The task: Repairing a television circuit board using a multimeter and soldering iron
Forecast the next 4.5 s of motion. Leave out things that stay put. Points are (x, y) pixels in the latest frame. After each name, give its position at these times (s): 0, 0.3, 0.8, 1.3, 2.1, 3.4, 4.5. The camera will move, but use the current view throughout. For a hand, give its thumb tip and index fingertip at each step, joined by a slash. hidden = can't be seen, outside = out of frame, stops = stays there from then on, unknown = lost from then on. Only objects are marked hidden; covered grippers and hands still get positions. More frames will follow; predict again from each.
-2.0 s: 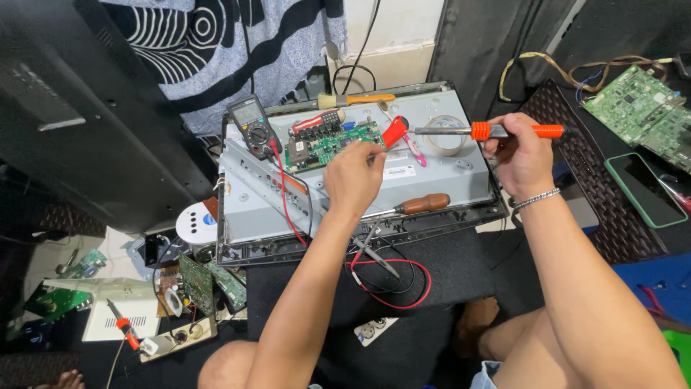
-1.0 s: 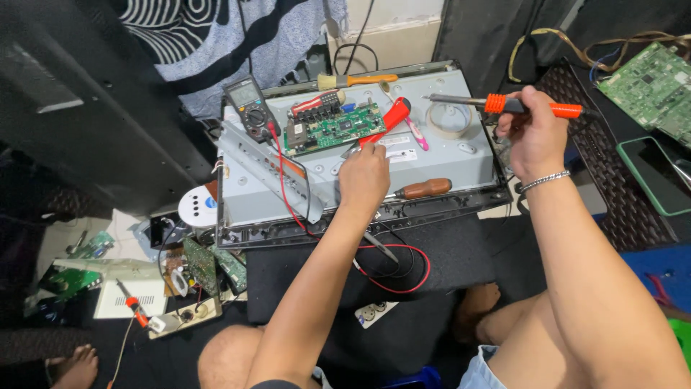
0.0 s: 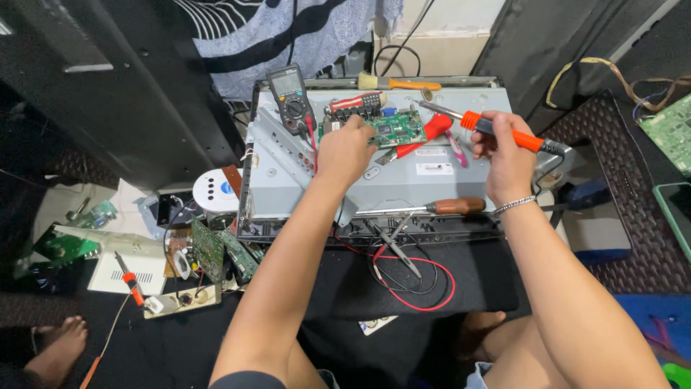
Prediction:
orange-handled soldering iron: (485, 125) (489, 132) (448, 197) (438, 204) stops
left hand: (373, 150)/(371, 136) (380, 157)/(375, 141) (389, 157)/(381, 143) stops
right hand: (499, 114)/(486, 115) (502, 122)/(491, 120) (439, 208)/(442, 190) (433, 218)/(435, 200) (430, 217)/(432, 199) stops

